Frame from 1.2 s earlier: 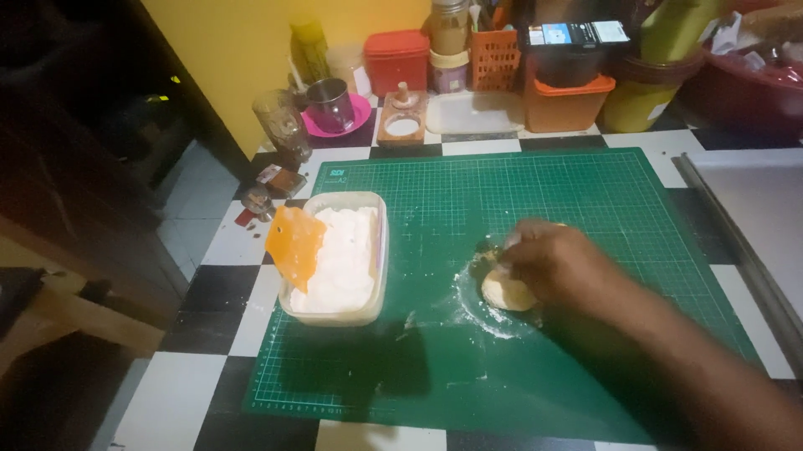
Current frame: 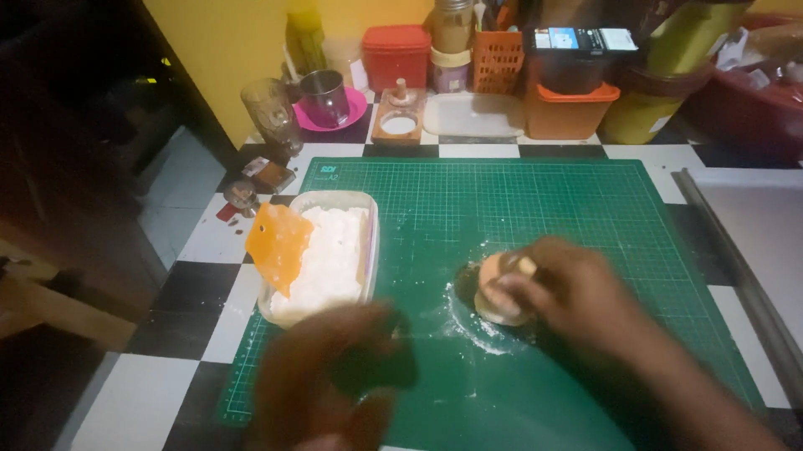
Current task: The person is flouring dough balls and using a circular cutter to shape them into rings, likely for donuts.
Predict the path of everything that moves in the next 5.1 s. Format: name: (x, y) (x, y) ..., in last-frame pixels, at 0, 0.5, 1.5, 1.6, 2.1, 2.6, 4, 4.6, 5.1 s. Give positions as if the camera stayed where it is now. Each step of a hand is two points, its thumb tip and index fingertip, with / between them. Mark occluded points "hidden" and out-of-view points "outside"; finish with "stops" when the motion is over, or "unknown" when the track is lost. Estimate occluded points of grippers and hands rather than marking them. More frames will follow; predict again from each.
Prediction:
round wooden press with peg handle: (507, 283) (503, 304) (500, 305) (498, 305) (505, 304) stops
left hand: (386, 376)/(367, 309) (458, 312)/(443, 256) (440, 301)/(432, 244) (441, 302)/(435, 244) (439, 300)/(432, 245) (438, 297)/(432, 245) (444, 293)/(427, 234) (445, 294)/(435, 241) (446, 296)/(437, 238)
right hand: (508, 280)/(501, 277) (498, 299)/(501, 295) (501, 302)/(495, 299) (496, 306)/(494, 300) (503, 305)/(502, 294) (499, 306)/(498, 293) (497, 302)/(499, 307) (503, 300)/(502, 301) (498, 301)/(511, 305)

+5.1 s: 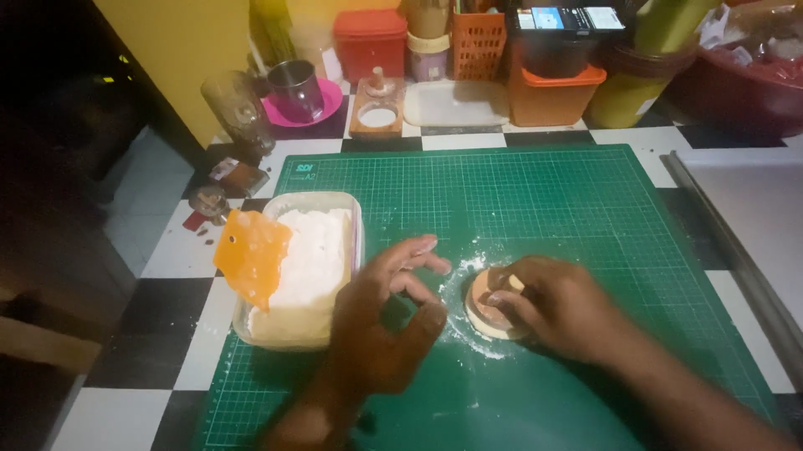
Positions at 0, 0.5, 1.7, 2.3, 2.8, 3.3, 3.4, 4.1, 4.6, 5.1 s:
pale dough piece: (489, 321) (489, 321) (489, 321) (489, 321) (489, 321) (489, 321) (489, 321) (489, 321) (482, 296) (480, 295)
round wooden press with peg handle: (502, 298) (498, 305) (501, 308) (549, 254) (543, 254) (496, 304) (512, 284) (540, 247) stops
left hand: (446, 301)/(431, 238) (445, 299)/(433, 239) (445, 299)/(435, 238) (446, 306)/(440, 243) (450, 305)/(439, 249) (448, 307)/(440, 242) (448, 311)/(439, 246) (452, 311)/(440, 299) (454, 316)/(436, 309) (456, 316)/(445, 260)
right hand: (496, 298)/(509, 301) (495, 306)/(508, 306) (493, 315)/(496, 295) (547, 249)/(538, 254) (542, 247)/(527, 254) (498, 302)/(500, 301) (518, 275)/(511, 273) (531, 316)/(503, 306) (519, 320)/(540, 343) (518, 316)/(525, 338)

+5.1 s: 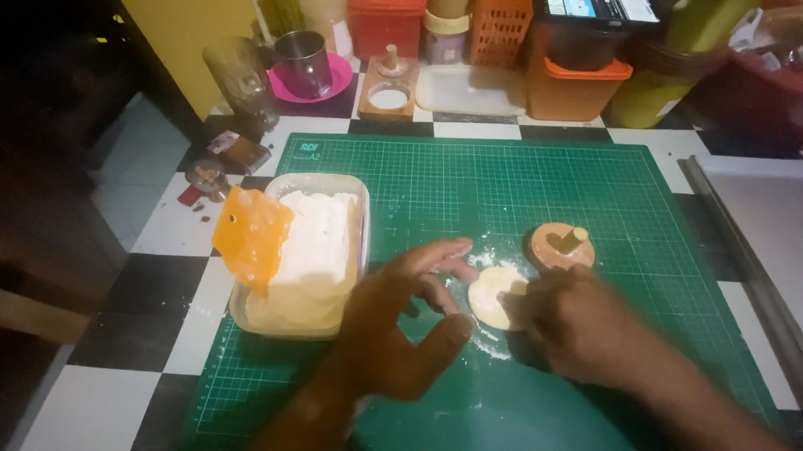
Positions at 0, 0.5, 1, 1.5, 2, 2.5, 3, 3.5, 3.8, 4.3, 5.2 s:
pale dough piece: (501, 298) (496, 302) (493, 300) (487, 291) (495, 303) (482, 291) (474, 299) (476, 299) (483, 307) (477, 301) (479, 308)
left hand: (471, 318)/(462, 258) (468, 318)/(463, 255) (470, 317)/(464, 250) (467, 319)/(464, 249) (468, 322)/(464, 252) (466, 326)/(456, 317) (469, 321)/(463, 250) stops
right hand: (524, 316)/(530, 338) (514, 329)/(514, 325) (512, 334)/(514, 334) (510, 322)/(514, 333) (512, 329)/(524, 326) (512, 317)/(521, 332) (506, 330)/(529, 336) (515, 316)/(513, 331) (512, 330)/(503, 322) (510, 327)/(513, 329) (510, 327)/(518, 333)

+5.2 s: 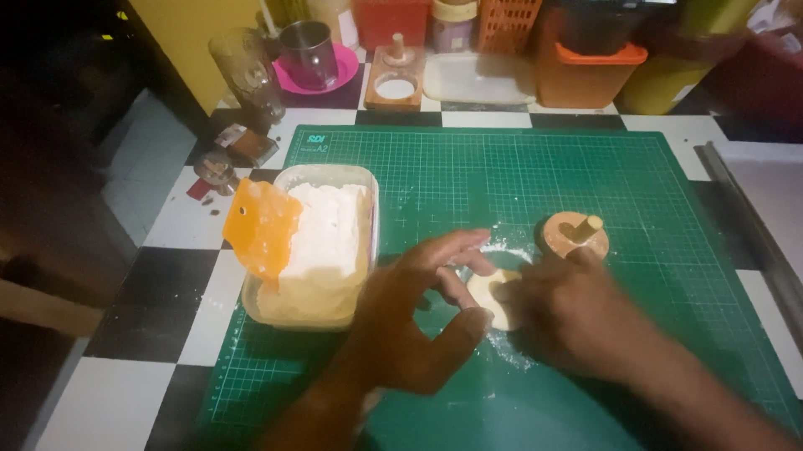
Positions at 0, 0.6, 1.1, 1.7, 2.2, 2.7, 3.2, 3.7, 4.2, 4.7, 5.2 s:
pale dough piece: (498, 298) (496, 301) (509, 271) (506, 294) (506, 292) (498, 299) (504, 298) (510, 291) (508, 297) (506, 317) (506, 317)
round wooden press with peg handle: (576, 237) (576, 237) (576, 237) (576, 237) (576, 237) (576, 237) (576, 237) (576, 237) (576, 237) (576, 237) (508, 299)
right hand: (523, 320)/(531, 326) (516, 312)/(499, 283) (536, 294)/(542, 287) (542, 316)/(530, 317) (541, 331)/(540, 340) (520, 345)/(524, 339) (521, 326)/(519, 322) (526, 330)/(519, 301) (530, 324)/(514, 314) (576, 243)/(588, 200) (509, 303)/(503, 293)

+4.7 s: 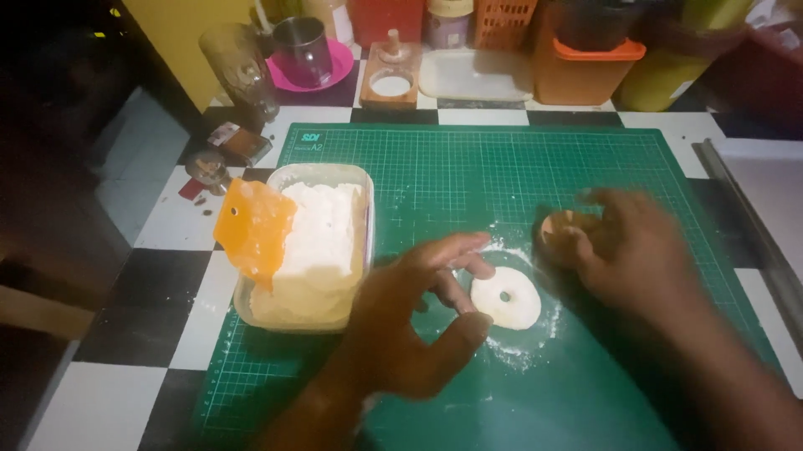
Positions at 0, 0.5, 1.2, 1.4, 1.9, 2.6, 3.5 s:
round wooden press with peg handle: (571, 236) (504, 299) (510, 292) (510, 291) (592, 312) (582, 286) (570, 245)
left hand: (489, 314)/(482, 244) (486, 310)/(480, 241) (481, 312)/(481, 247) (484, 314)/(479, 242) (481, 312)/(478, 244) (475, 311)/(472, 241) (471, 311)/(474, 227)
right hand: (573, 240)/(585, 196) (506, 302)/(500, 291) (518, 286)/(510, 289) (513, 286)/(506, 283) (590, 314)/(582, 300) (581, 291)/(595, 294) (473, 319)/(462, 306)

